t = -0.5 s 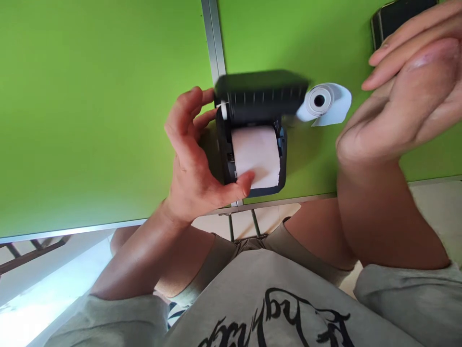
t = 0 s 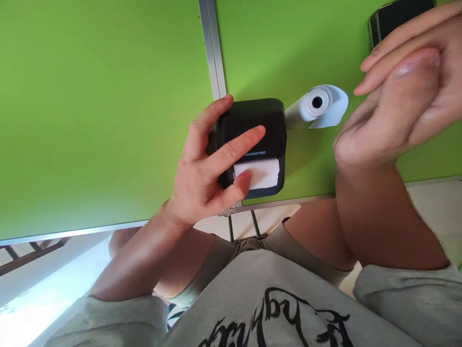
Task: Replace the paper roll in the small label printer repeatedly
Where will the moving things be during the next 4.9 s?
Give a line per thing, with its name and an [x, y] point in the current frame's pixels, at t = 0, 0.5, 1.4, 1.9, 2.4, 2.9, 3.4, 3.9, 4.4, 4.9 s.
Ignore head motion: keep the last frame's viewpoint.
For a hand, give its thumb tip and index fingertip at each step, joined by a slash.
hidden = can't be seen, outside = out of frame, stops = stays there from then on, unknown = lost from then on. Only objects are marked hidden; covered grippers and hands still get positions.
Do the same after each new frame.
left hand: [249, 178]/[267, 136] [246, 167]/[270, 139] [249, 160]/[268, 144] [248, 162]/[268, 142] [262, 201]/[222, 100] [218, 156]/[220, 113] [210, 158]/[214, 117] [216, 180]/[214, 136] [245, 198]/[212, 133] [247, 198]/[214, 144]

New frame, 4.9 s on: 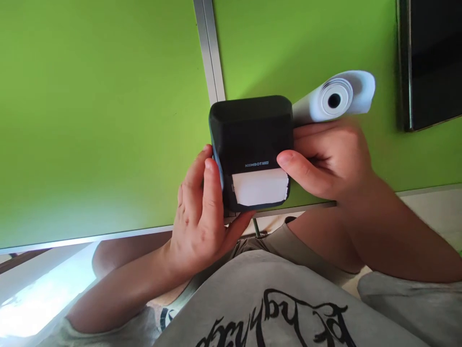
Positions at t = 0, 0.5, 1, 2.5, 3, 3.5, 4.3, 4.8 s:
black and blue label printer: [252, 152] [252, 153] [249, 152] [246, 141] [253, 149] stops
white paper roll with wide core: [261, 186] [261, 187] [260, 185] [257, 179] [263, 164] [253, 146] outside [399, 20]
left hand: [249, 207]/[210, 156] [255, 209]/[215, 150] [255, 211]/[214, 142] [214, 182]/[211, 116] unknown
right hand: [268, 158]/[309, 174] [269, 157]/[313, 175] [268, 156]/[309, 175] [266, 164]/[322, 181] [340, 78]/[377, 115] [269, 125]/[253, 113] unknown

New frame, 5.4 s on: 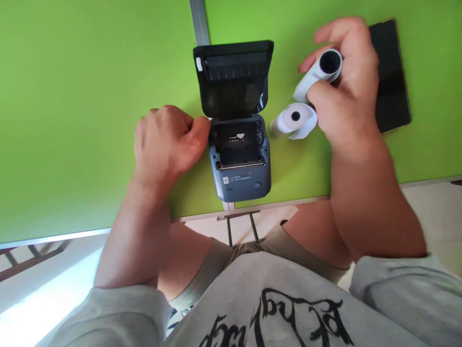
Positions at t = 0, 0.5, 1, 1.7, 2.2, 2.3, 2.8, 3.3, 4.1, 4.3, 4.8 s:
white paper roll with narrow core: [291, 119] [291, 119] [291, 119] [291, 119] [287, 122] [287, 123] [287, 123] [253, 120] [241, 128] [238, 129] [235, 135]
left hand: [196, 126]/[180, 139] [197, 126]/[190, 146] [197, 125]/[190, 146] [198, 126]/[190, 147] [198, 125]/[194, 147] [197, 125]/[193, 147] [197, 124]/[185, 145] [199, 124]/[194, 146] [201, 124]/[187, 144] [202, 125]/[183, 142] [201, 107]/[229, 84]
right hand: [314, 87]/[310, 42] [305, 126]/[303, 103] [306, 127]/[286, 105] [279, 136]/[287, 100] [287, 137]/[279, 114] [284, 140]/[275, 115] [277, 137]/[271, 118] [249, 139]/[252, 113] [250, 135]/[248, 145] [245, 137]/[245, 144] unknown

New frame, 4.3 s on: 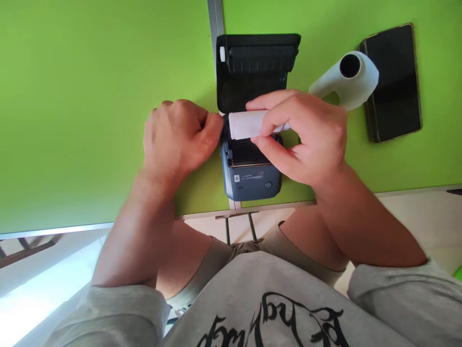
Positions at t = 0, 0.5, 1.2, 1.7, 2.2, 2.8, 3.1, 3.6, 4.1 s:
white paper roll with narrow core: [256, 124] [257, 129] hidden [228, 123] [220, 107] hidden hidden hidden hidden
left hand: [211, 121]/[193, 136] [234, 94]/[249, 77] unknown

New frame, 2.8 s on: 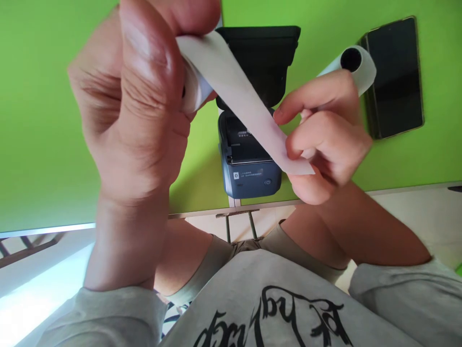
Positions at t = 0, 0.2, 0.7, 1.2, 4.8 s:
white paper roll with narrow core: hidden [200, 84] [251, 112] [259, 129] [311, 102]
right hand: [287, 151]/[291, 160] [279, 168]/[274, 168] [263, 151]/[261, 127] [258, 146]/[267, 129] [271, 132]/[269, 59]

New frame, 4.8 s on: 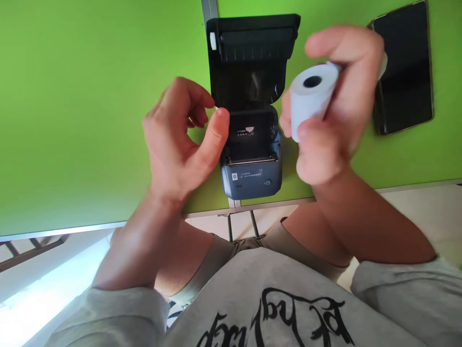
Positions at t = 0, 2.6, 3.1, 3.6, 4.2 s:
white paper roll with narrow core: [312, 99] [247, 135] [251, 135] [249, 129] [251, 129]
right hand: [269, 132]/[267, 53] [259, 135]/[259, 141] [249, 135]/[242, 125] [250, 134]/[243, 128] [253, 136]/[243, 134]

